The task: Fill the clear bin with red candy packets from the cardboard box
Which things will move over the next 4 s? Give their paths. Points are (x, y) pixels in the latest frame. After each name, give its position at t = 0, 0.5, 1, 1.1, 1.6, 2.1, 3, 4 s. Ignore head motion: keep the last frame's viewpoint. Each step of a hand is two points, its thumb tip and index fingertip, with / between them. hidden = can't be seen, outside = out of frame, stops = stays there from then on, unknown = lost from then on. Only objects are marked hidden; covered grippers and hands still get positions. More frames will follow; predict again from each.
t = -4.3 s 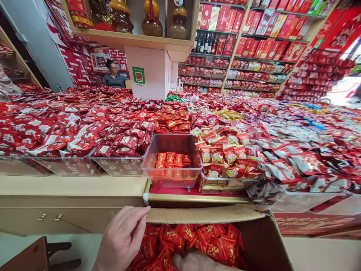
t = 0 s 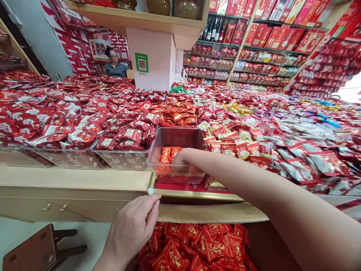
left hand: (156, 206)/(161, 199) (157, 205)/(161, 198) (157, 205)/(161, 197) (157, 205)/(161, 197) (157, 205)/(161, 196) (157, 205)/(161, 195) (156, 205)/(160, 196) (191, 181)/(203, 178)
right hand: (172, 181)/(181, 178) (177, 178)/(184, 178) (191, 180)/(198, 177) (192, 180)/(199, 177) (192, 178)/(198, 176) (188, 157)/(191, 159) (193, 255)/(186, 238) (218, 179)/(216, 170)

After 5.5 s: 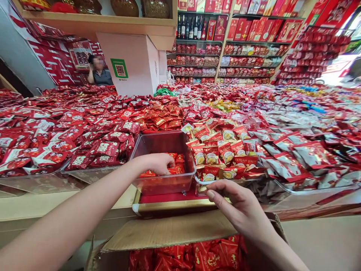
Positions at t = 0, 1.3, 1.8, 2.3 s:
left hand: (169, 175)/(172, 173) (188, 173)/(186, 183) (191, 164)/(189, 169) outside
right hand: (210, 193)/(207, 193) (207, 200)/(205, 203) (209, 201)/(206, 203) (209, 257)/(200, 248)

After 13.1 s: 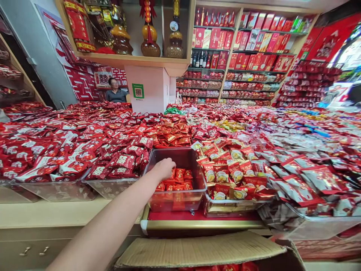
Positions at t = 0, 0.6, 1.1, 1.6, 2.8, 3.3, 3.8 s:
red candy packet: hidden hidden (204, 216) (194, 225) hidden (195, 226) (173, 165)
left hand: (175, 170)/(174, 167) (176, 169)/(176, 167) (183, 167)/(190, 172) (187, 216)/(191, 216) unknown

